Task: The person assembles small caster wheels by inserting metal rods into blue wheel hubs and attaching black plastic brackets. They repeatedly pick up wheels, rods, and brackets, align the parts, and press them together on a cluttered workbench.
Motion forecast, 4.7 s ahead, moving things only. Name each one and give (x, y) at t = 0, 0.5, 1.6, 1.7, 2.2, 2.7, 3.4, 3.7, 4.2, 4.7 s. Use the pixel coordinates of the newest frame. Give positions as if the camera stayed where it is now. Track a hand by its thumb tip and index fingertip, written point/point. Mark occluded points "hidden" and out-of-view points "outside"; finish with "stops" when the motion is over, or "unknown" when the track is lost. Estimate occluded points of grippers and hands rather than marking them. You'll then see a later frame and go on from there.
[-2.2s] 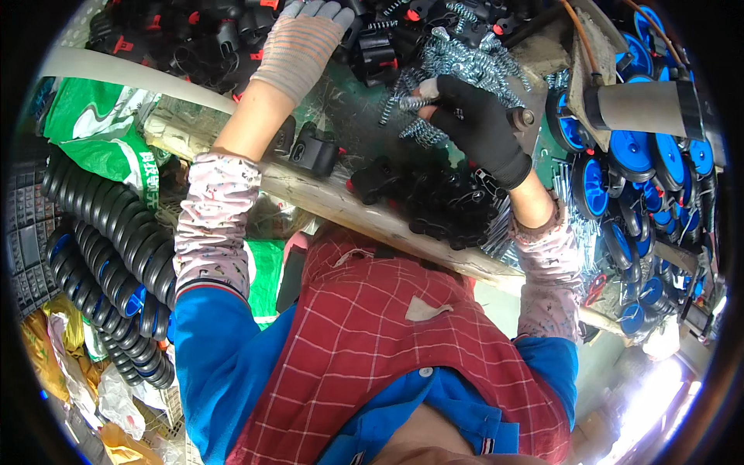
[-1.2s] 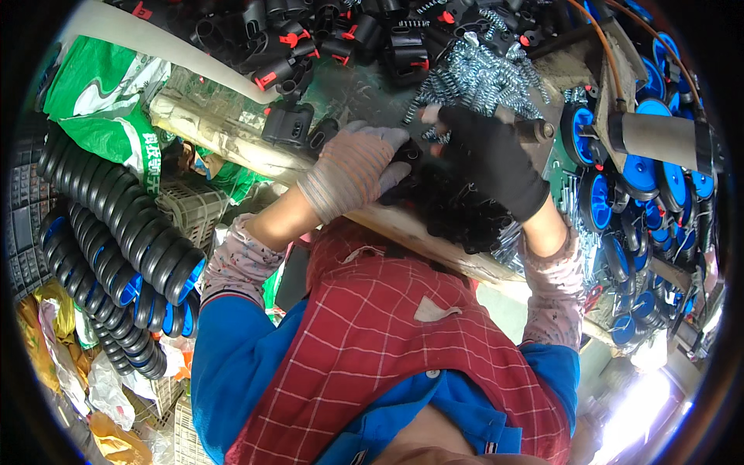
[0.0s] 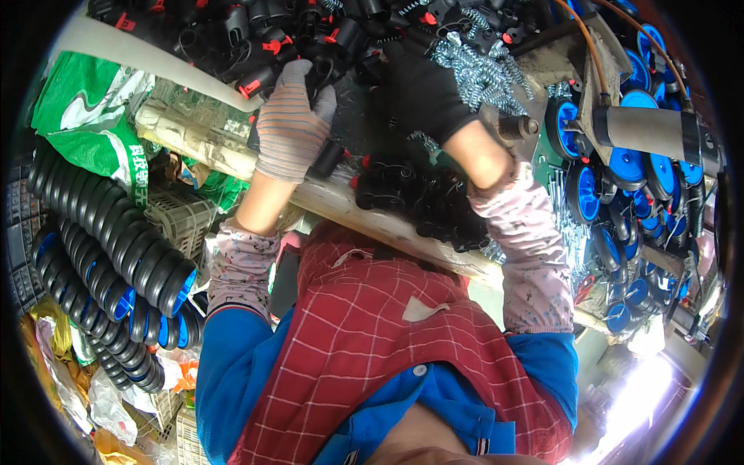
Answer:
black plastic bracket: (319, 77) (362, 118) (369, 130) stops
black plastic bracket: (346, 37) (346, 37) (346, 37) (346, 37) (346, 37) (346, 37) (365, 55) (363, 56) (345, 82) (341, 88)
black plastic bracket: (406, 48) (406, 48) (406, 48) (406, 48) (406, 48) (406, 48) (415, 52) (388, 83) (369, 99) hidden
left hand: (330, 89)/(307, 63) (367, 140)/(358, 103) (376, 160)/(360, 111) (376, 160)/(359, 111) (376, 154)/(361, 113) (380, 156)/(359, 119) (355, 67)/(354, 35) (355, 71)/(354, 35) (342, 93)/(333, 65) (341, 110)/(331, 70)
right hand: (373, 89)/(387, 57) (418, 108)/(405, 90) (406, 93)/(387, 79) (398, 78)/(381, 69) (398, 130)/(384, 120) (407, 109)/(390, 97) (417, 65)/(406, 34) (386, 78)/(390, 75) (389, 99)/(392, 79) (402, 101)/(397, 77)

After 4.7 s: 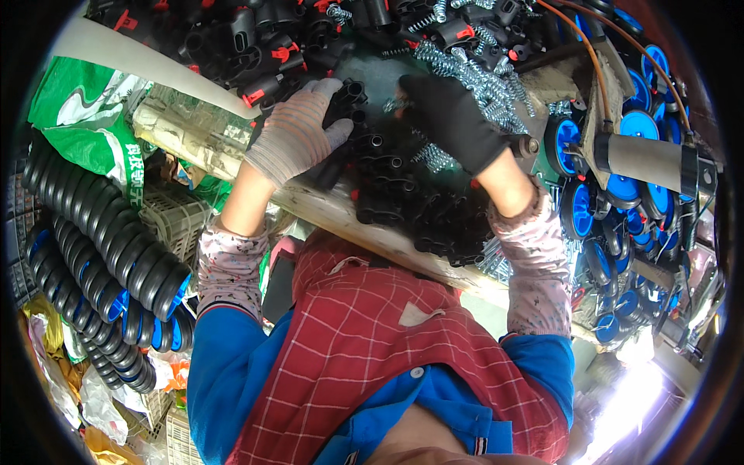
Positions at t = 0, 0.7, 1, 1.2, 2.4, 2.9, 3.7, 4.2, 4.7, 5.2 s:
metal coil spring: (394, 105) (376, 86) hidden hidden hidden hidden hidden hidden hidden hidden
black plastic bracket: hidden hidden hidden hidden hidden (372, 132) (350, 177) (378, 200) (479, 155) (467, 161)
black plastic bracket: hidden hidden hidden hidden (318, 27) (448, 91) (356, 134) (356, 134) hidden hidden
left hand: (343, 120)/(336, 79) (353, 126)/(343, 85) (356, 127)/(343, 86) (354, 124)/(341, 85) (282, 83)/(287, 45) (385, 149)/(408, 108) (349, 195)/(328, 152) (365, 210)/(377, 179) (468, 174)/(509, 143) (465, 183)/(483, 138)
right hand: (405, 114)/(401, 89) (384, 81)/(381, 70) (370, 82)/(380, 66) (356, 93)/(365, 70) (323, 39)/(302, 23) (448, 115)/(479, 95) (428, 106)/(412, 100) (401, 97)/(384, 84) (544, 195)/(552, 177) (502, 170)/(510, 160)

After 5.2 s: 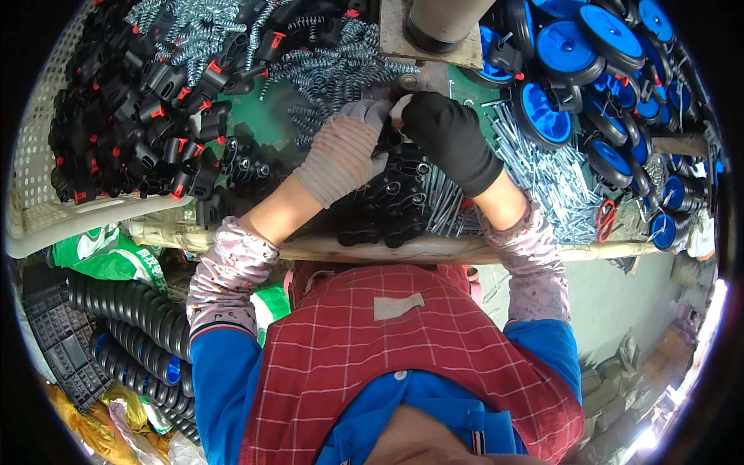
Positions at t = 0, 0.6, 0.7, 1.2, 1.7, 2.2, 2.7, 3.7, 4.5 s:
black plastic bracket: (387, 134) (392, 126) (390, 124) (393, 123) (408, 128) (399, 130) hidden hidden hidden
black plastic bracket: hidden hidden hidden hidden hidden (287, 18) (291, 118) (334, 147) hidden
left hand: (385, 157)/(374, 106) (385, 156)/(376, 107) (390, 153)/(379, 100) (389, 154)/(377, 102) (402, 163)/(395, 108) (271, 60)/(290, 24) (294, 116)/(281, 102) (345, 155)/(328, 133) (296, 109)/(285, 89)
right hand: (403, 125)/(397, 112) (419, 117)/(414, 101) (417, 117)/(413, 105) (394, 154)/(393, 134) (424, 53)/(429, 21) (443, 73)/(440, 51) (341, 120)/(339, 103) (309, 88)/(298, 65) (316, 70)/(309, 60)

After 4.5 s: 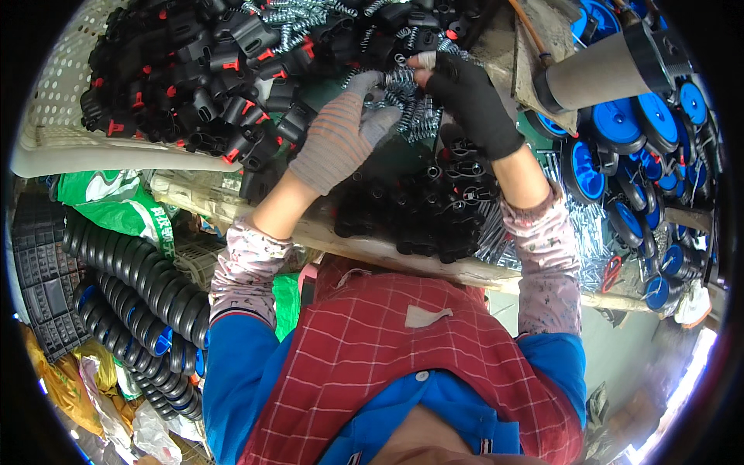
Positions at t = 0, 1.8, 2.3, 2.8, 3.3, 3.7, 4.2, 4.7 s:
black plastic bracket: hidden hidden (384, 29) (388, 28) (366, 87) (373, 127) (275, 135) (287, 132)
black plastic bracket: hidden hidden hidden (432, 23) (376, 108) (390, 148) (300, 150) (310, 148)
left hand: (392, 109)/(383, 86) (397, 162)/(397, 130) (359, 52)/(391, 45) (364, 47)/(369, 23) (382, 128)/(367, 66) (388, 167)/(370, 101) (315, 171)/(273, 122) (312, 167)/(274, 126)
right hand: (419, 79)/(410, 66) (421, 153)/(411, 131) (409, 44)/(421, 27) (436, 21)/(430, 11) (398, 121)/(399, 94) (374, 100)/(381, 77) (354, 91)/(348, 82) (377, 123)/(360, 117)

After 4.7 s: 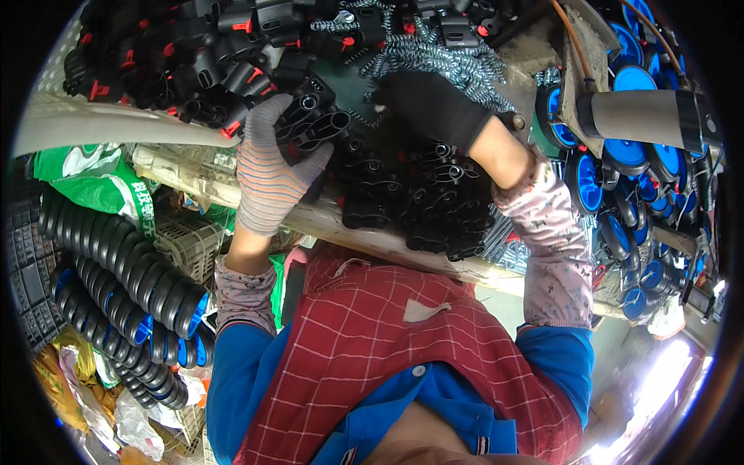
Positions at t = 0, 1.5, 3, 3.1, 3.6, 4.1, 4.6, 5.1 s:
black plastic bracket: (301, 108) (333, 80) (373, 109) hidden hidden hidden hidden hidden
black plastic bracket: (322, 128) (347, 91) (379, 126) hidden hidden hidden hidden hidden
black plastic bracket: hidden hidden hidden hidden hidden hidden (286, 20) (362, 49)
left hand: (322, 149)/(286, 99) (353, 109)/(316, 73) (360, 108)/(360, 82) (363, 109)/(361, 86) (370, 115)/(365, 98) (281, 32)/outside (293, 35)/(275, 1) (349, 43)/(346, 27)
right hand: (393, 108)/(375, 100) (376, 116)/(370, 95) (461, 130)/(457, 112) (430, 93)/(427, 74) (387, 100)/(369, 83) (362, 35)/outside (370, 38)/(367, 8) (423, 72)/(442, 45)

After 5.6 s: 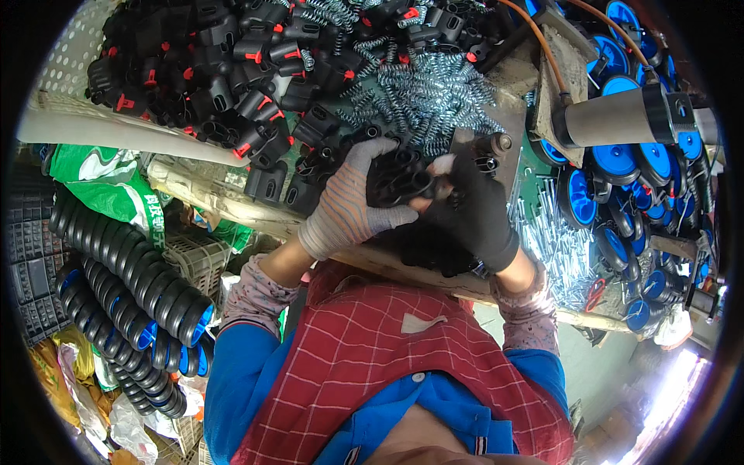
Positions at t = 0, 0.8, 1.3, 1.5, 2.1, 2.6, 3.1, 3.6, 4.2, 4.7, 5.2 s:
black plastic bracket: (392, 166) (379, 204) (324, 178) (344, 176) (443, 211) (425, 197) stops
black plastic bracket: (407, 186) (396, 227) (348, 193) (366, 192) (451, 235) (446, 229) stops
metal coil spring: hidden hidden (387, 102) (398, 173) hidden hidden hidden hidden hidden hidden hidden
black plastic bracket: hidden hidden hidden hidden hidden (333, 71) (359, 109) (323, 130) (288, 157) (316, 184) (314, 181)
black plastic bracket: hidden hidden hidden hidden hidden hidden (344, 68) (344, 68) (341, 93) (321, 201) (323, 200)
left hand: (412, 214)/(391, 145) (394, 241)/(377, 188) (350, 208)/(325, 164) (363, 209)/(344, 166) (450, 238)/(436, 188) (321, 128)/(307, 110) (334, 160)/(341, 142) (334, 146)/(311, 121) (286, 170)/(266, 147) (330, 215)/(297, 171) (334, 215)/(300, 168)
right hand: (418, 204)/(436, 171) (414, 171)/(396, 147) (388, 108)/(387, 88) (417, 180)/(402, 159) (423, 143)/(417, 108) (332, 86)/(336, 55) (366, 126)/(359, 98) (354, 123)/(331, 105) (344, 96)/(334, 74) (358, 87)/(342, 66) (351, 84)/(343, 81)

